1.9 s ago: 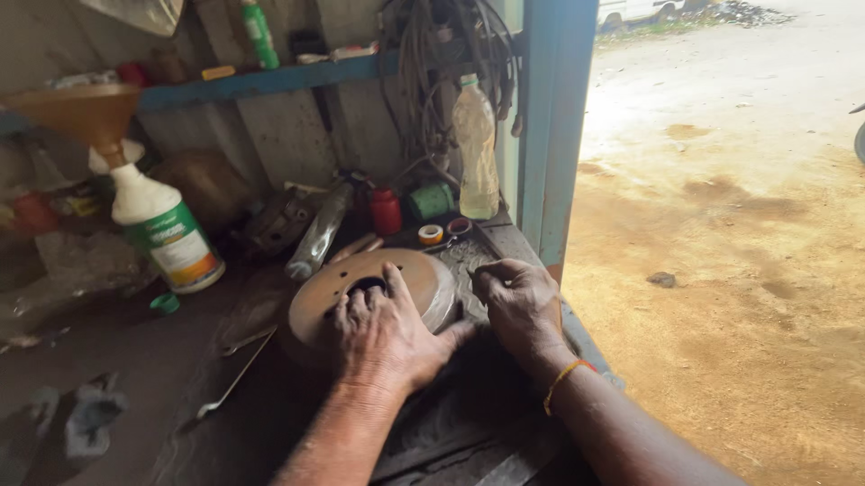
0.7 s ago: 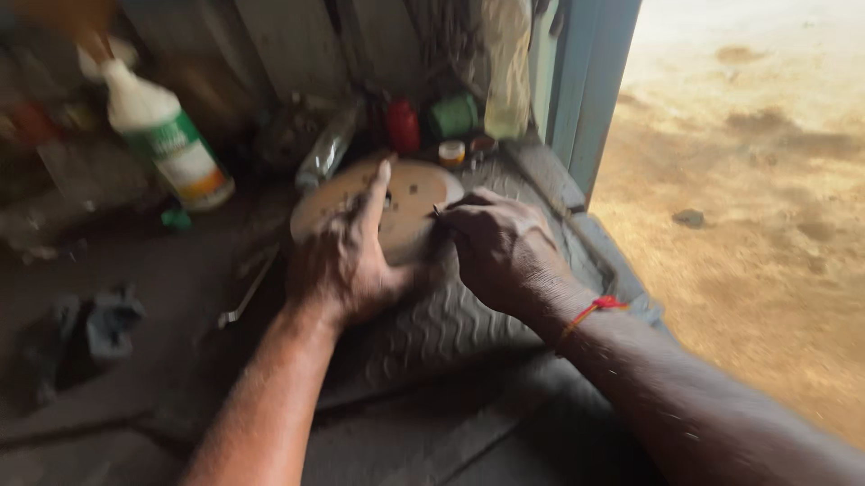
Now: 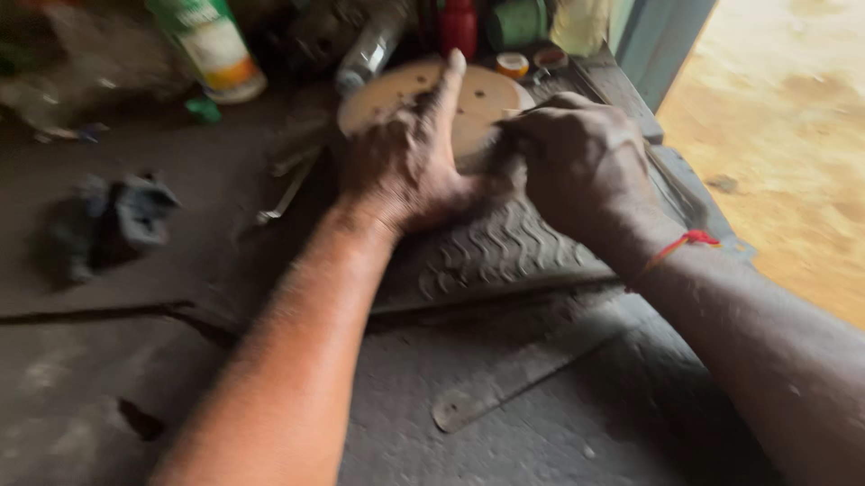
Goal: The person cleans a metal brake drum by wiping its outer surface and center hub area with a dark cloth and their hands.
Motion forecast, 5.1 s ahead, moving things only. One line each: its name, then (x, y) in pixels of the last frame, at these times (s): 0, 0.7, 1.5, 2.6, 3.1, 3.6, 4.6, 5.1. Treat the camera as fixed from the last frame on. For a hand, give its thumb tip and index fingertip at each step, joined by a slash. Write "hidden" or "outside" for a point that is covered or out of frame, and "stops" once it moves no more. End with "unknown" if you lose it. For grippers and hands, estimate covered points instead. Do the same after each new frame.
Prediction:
rusty metal brake drum: (434, 126) (437, 112) (431, 101) (427, 112) (440, 124) (427, 109) (426, 114) (426, 116)
small piece of sandpaper: (506, 126) (519, 117) (504, 115) (523, 108) (589, 106) (479, 130) (508, 123) (463, 145)
left hand: (522, 175)/(449, 38) (511, 186)/(456, 35) (502, 173)/(444, 24) (510, 181)/(447, 39) (500, 201)/(474, 81) (492, 194)/(447, 23) (481, 201)/(444, 40) (488, 171)/(450, 30)
right hand: (523, 139)/(504, 124) (538, 148)/(520, 123) (539, 150)/(512, 131) (542, 124)/(529, 114) (601, 104)/(591, 100) (497, 163)/(476, 139) (533, 151)/(497, 149) (498, 201)/(462, 174)

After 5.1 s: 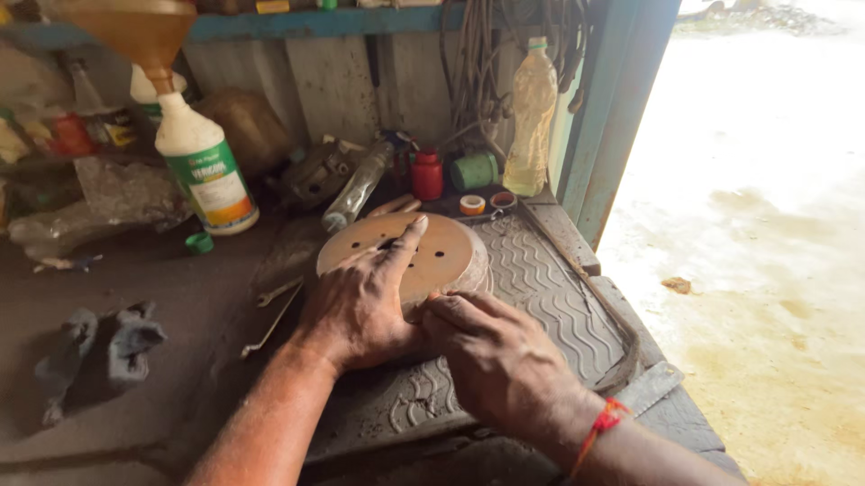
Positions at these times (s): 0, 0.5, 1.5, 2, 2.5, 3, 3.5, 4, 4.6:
dark cloth rag: (101, 354) (101, 354) (101, 354) (101, 354) (146, 329) (188, 293) (447, 230) (355, 214) (482, 230)
small piece of sandpaper: (430, 302) hidden hidden (478, 274) (484, 253) (475, 261) (492, 261) (485, 252) (529, 244)
left hand: (453, 316)/(420, 208) (372, 232)/(370, 179) (353, 208)/(358, 181) (339, 206)/(328, 185) (175, 328)/(134, 288) (173, 266)/(178, 249) (473, 262)/(473, 233) (358, 234)/(356, 229) (497, 265)/(487, 254)
right hand: (460, 346)/(430, 326) (485, 284)/(478, 260) (469, 325)/(430, 311) (499, 293)/(475, 277) (496, 264)/(485, 264) (484, 263)/(475, 261) (502, 268)/(492, 258) (500, 261)/(487, 255) (538, 241)/(531, 232)

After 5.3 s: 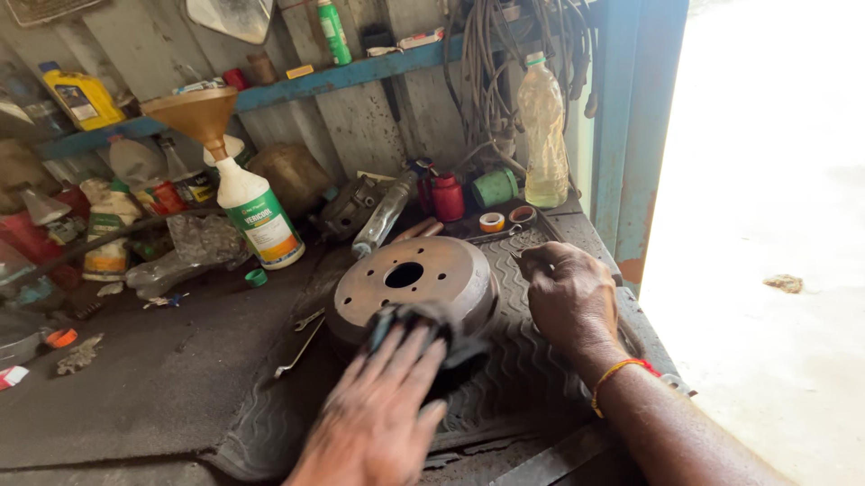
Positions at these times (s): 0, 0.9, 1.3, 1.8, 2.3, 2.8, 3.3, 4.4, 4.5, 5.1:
dark cloth rag: (426, 337) (441, 227) (477, 290) (437, 275) (447, 288) (356, 275) (344, 288) stops
small piece of sandpaper: (524, 263) (518, 261) (530, 263) (526, 268) (516, 266) (492, 271) (479, 278) (448, 308) (484, 280) (433, 319)
left hand: (439, 409)/(430, 337) (493, 236)/(479, 243) (471, 335)/(475, 324) (492, 317)/(406, 257) (444, 338)/(436, 266) (350, 282)/(358, 276) (370, 305)/(379, 291) (376, 300)/(383, 286) stops
right hand: (531, 263)/(527, 256) (525, 258)/(521, 254) (540, 257)/(527, 252) (539, 258)/(524, 256) (528, 257)/(517, 255) (505, 273)/(497, 267) (492, 287)/(483, 278) (463, 340)/(446, 322) (494, 300)/(481, 292) (462, 361)/(435, 340)

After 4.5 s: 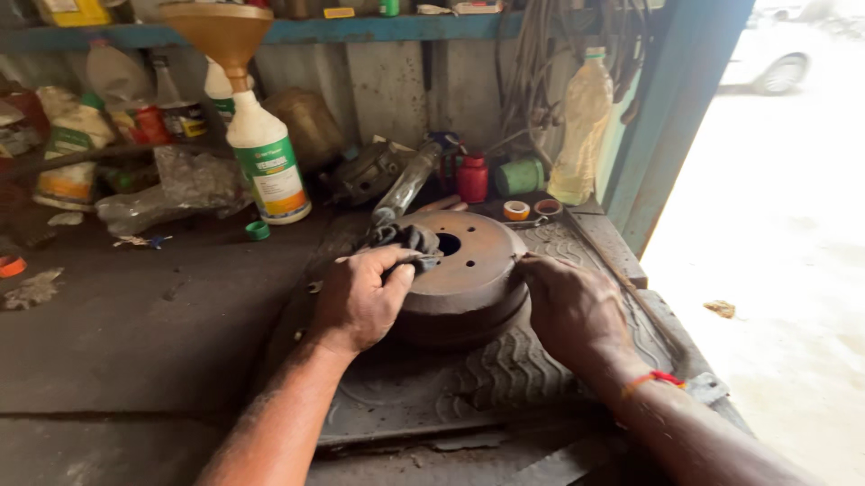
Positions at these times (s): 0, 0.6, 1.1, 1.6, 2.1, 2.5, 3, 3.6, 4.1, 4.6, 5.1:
dark cloth rag: (407, 246) (409, 246) (409, 245) (411, 246) (414, 241) (414, 244) (409, 243) (414, 242) (414, 242) (418, 237) (433, 240)
small piece of sandpaper: (522, 261) (482, 292) (478, 302) (485, 284) (513, 255) (487, 259) (508, 243) (518, 258) (528, 244) (527, 241) (520, 247)
left hand: (409, 264)/(416, 252) (410, 265)/(417, 252) (410, 265)/(421, 253) (411, 265)/(419, 252) (415, 264)/(421, 250) (414, 265)/(420, 251) (408, 266)/(416, 251) (415, 261)/(421, 249) (414, 260)/(423, 248) (419, 257)/(425, 245) (533, 260)/(478, 195)
right hand: (531, 283)/(515, 273) (507, 339)/(484, 314) (495, 344)/(476, 326) (506, 325)/(481, 295) (527, 268)/(502, 255) (481, 293)/(479, 264) (475, 289)/(505, 233) (475, 326)/(532, 258) (490, 280)/(534, 235) (484, 290)/(531, 231) (540, 277)/(525, 248)

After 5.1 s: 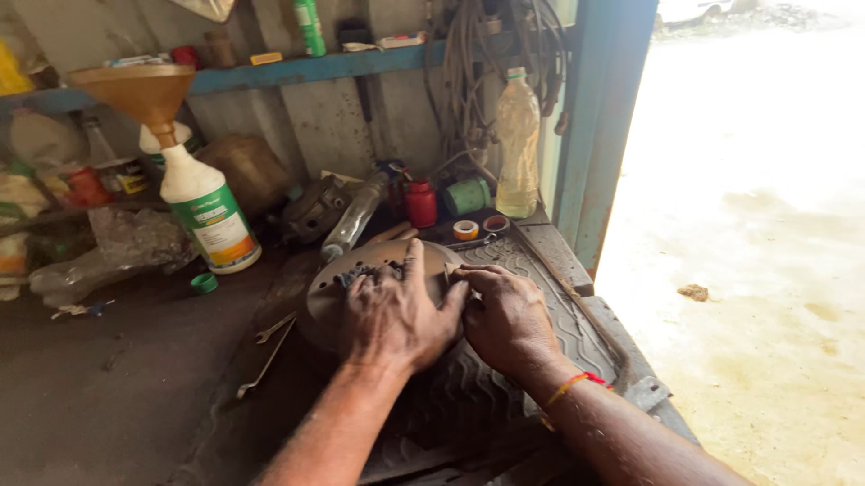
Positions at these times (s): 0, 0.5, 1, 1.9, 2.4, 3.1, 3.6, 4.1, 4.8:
small piece of sandpaper: (453, 273) (452, 289) (488, 270) (456, 283) (470, 301) (449, 298) (422, 315) (388, 328) (453, 288)
left hand: (466, 284)/(410, 226) (447, 319)/(408, 237) (435, 377)/(421, 266) (404, 298)/(394, 280) (387, 281)/(383, 267) (380, 272)/(384, 266) (375, 272)/(383, 272) (370, 269)/(376, 278) (364, 266)/(381, 273)
right hand: (474, 299)/(459, 273) (465, 303)/(454, 285) (494, 273)/(483, 265) (474, 303)/(456, 278) (475, 330)/(464, 302) (470, 308)/(452, 298) (437, 331)/(420, 326) (417, 368)/(388, 351) (466, 306)/(439, 307)

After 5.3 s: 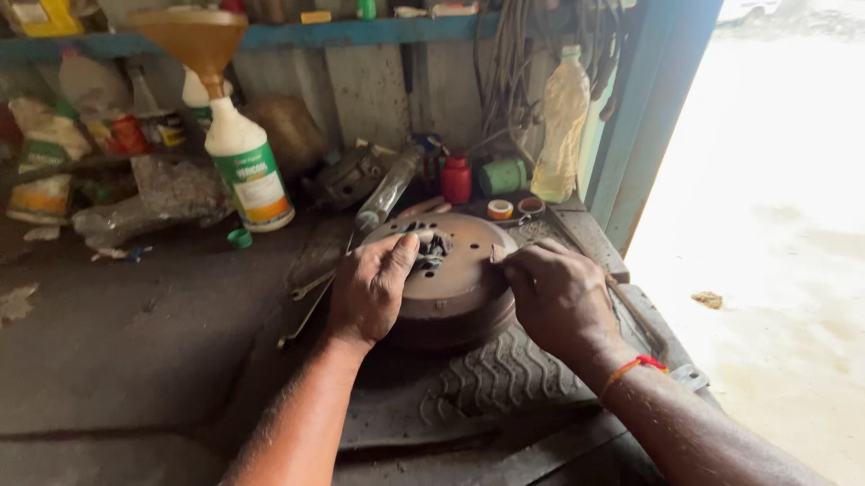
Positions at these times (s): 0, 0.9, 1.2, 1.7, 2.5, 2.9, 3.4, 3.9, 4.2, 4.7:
rusty metal brake drum: (435, 275) (432, 282) (431, 281) (431, 281) (429, 282) (436, 275) (424, 286) (416, 263) (422, 259) (442, 270)
dark cloth rag: (426, 247) (421, 254) (421, 252) (406, 231) (403, 233) (418, 231) (414, 248) (398, 227) (408, 231) (437, 235)
small piece of sandpaper: (497, 255) (497, 254) (487, 254) (427, 274) (443, 287) (480, 263) (508, 257) (533, 255) (531, 256) (512, 251)
left hand: (413, 236)/(420, 244) (420, 244)/(424, 246) (418, 243)/(425, 240) (375, 225)/(395, 216) (366, 223)/(395, 220) (435, 237)/(432, 250) (518, 319)/(444, 230) (443, 325)/(429, 222) (494, 306)/(453, 200) (491, 341)/(457, 215)
right hand: (500, 270)/(488, 267) (494, 270)/(499, 258) (469, 269)/(479, 251) (416, 337)/(432, 274) (440, 350)/(452, 290) (483, 295)/(486, 270) (519, 257)/(530, 266) (558, 244)/(554, 235) (556, 249)/(552, 235) (521, 255)/(511, 245)

